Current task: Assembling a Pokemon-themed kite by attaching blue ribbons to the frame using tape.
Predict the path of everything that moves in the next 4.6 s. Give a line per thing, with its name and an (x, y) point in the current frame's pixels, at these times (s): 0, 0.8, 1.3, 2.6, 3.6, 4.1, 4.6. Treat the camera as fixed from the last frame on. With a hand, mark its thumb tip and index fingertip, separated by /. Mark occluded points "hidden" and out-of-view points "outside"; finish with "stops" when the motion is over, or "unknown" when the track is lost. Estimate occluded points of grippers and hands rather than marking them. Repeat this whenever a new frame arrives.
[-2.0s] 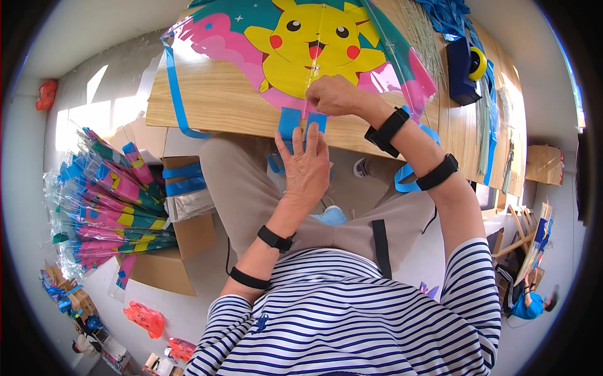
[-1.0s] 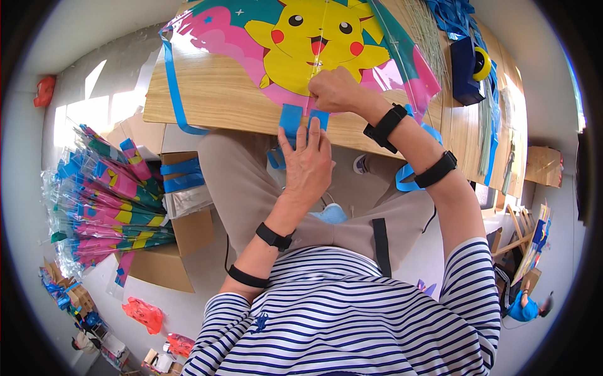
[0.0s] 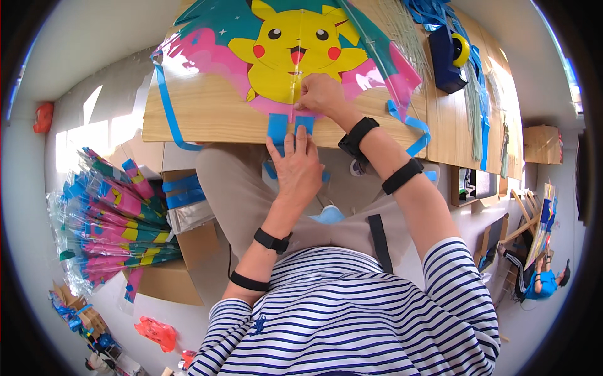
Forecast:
piece of clear tape: hidden hidden (455, 77) (451, 81) (436, 77) (302, 104) (298, 114)
right hand: (295, 108)/(306, 98) (460, 64)/(456, 71) (461, 77)/(456, 75) (454, 85)/(451, 85) (433, 77)/(432, 79) (313, 109)/(314, 106) (310, 110)/(312, 108)

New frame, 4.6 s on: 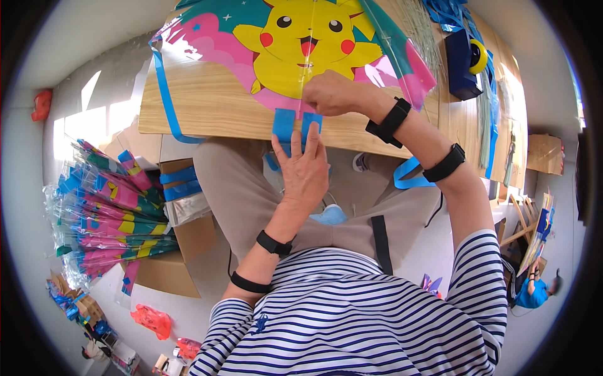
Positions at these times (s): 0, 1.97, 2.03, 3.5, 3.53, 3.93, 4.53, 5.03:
Pikachu kite with blue ribbon tails: (308, 41) (308, 41) (308, 41) (311, 64) (310, 65) (313, 68) (315, 69) (320, 72)
left hand: (325, 167)/(317, 137) (329, 170)/(320, 138) (329, 170)/(320, 138) (305, 115)/(298, 105) (304, 115)/(297, 105) (301, 117)/(298, 111) (297, 150)/(283, 145) (305, 159)/(302, 153)
right hand: (319, 106)/(321, 104) (318, 106)/(328, 100) (317, 109)/(327, 104) (391, 71)/(391, 70) (391, 70)/(391, 70) (410, 80)/(410, 78) (420, 71)/(421, 71) (410, 53)/(417, 54)

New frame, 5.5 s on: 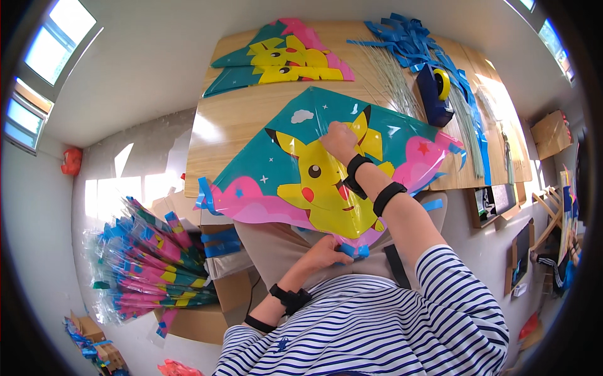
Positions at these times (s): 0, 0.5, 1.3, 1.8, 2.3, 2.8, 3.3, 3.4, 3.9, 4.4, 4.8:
Pikachu kite with blue ribbon tails: (332, 177) (323, 184) (347, 297) (355, 295) (351, 287) (345, 271) (342, 227) (338, 223) (344, 214) stops
left hand: (351, 260)/(354, 247) (264, 212)/(255, 187) (193, 256)/(106, 182) (194, 247)/(126, 195) (160, 253)/(94, 202) (196, 187)/(158, 140) (233, 166)/(239, 153) (236, 169)/(239, 162) (231, 171)/(234, 180) (234, 172)/(232, 178) (221, 172)/(220, 175)
right hand: (323, 136)/(332, 133) (317, 166)/(329, 161) (383, 260)/(397, 261) (391, 251)/(401, 249) (384, 246)/(395, 242) (381, 235)/(388, 230) (365, 198)/(371, 196) (362, 195)/(370, 193) (370, 218)/(371, 189) (359, 217)/(377, 198) (374, 202)/(375, 197)

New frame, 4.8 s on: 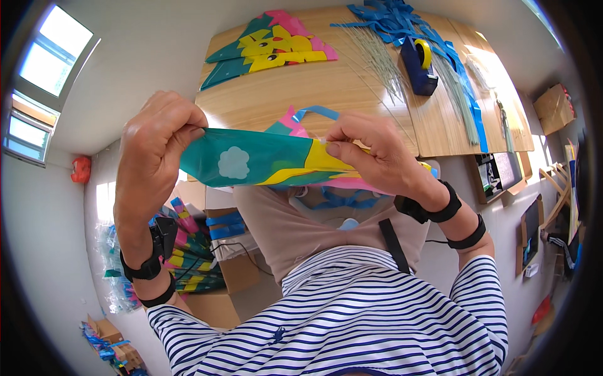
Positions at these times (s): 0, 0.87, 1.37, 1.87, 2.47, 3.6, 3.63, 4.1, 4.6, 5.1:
Pikachu kite with blue ribbon tails: (309, 164) (285, 144) (282, 67) (289, 81) (295, 92) (296, 109) (298, 107) (299, 107) (298, 104) (287, 96)
left hand: (195, 127)/(192, 128) (137, 126)/(134, 129) (170, 48)/(170, 50) (157, 13)/(157, 8) (246, 142)/(245, 139) (246, 156)/(243, 156) (246, 154)/(243, 155) (251, 157)/(245, 150) (284, 146)/(286, 142) (262, 137)/(263, 136)
right hand: (333, 149)/(335, 146) (414, 125)/(414, 123) (378, 12)/(380, 13) unknown

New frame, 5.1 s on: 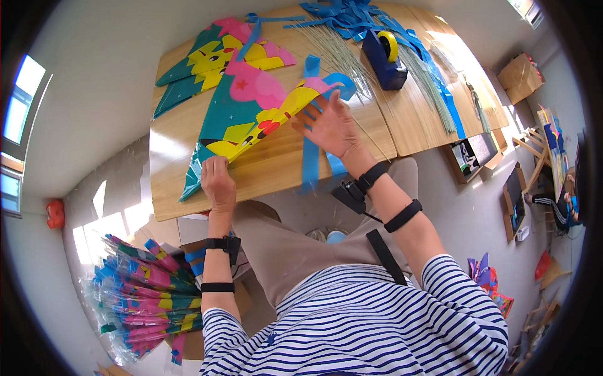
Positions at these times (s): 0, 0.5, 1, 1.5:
Pikachu kite with blue ribbon tails: (245, 115) (250, 123) stops
left hand: (225, 164)/(225, 162) (235, 173)/(237, 168) (239, 176)/(241, 171) (242, 173)/(243, 169)
right hand: (337, 92)/(308, 90) outside (473, 14)/(466, 27) (349, 135)/(353, 135)

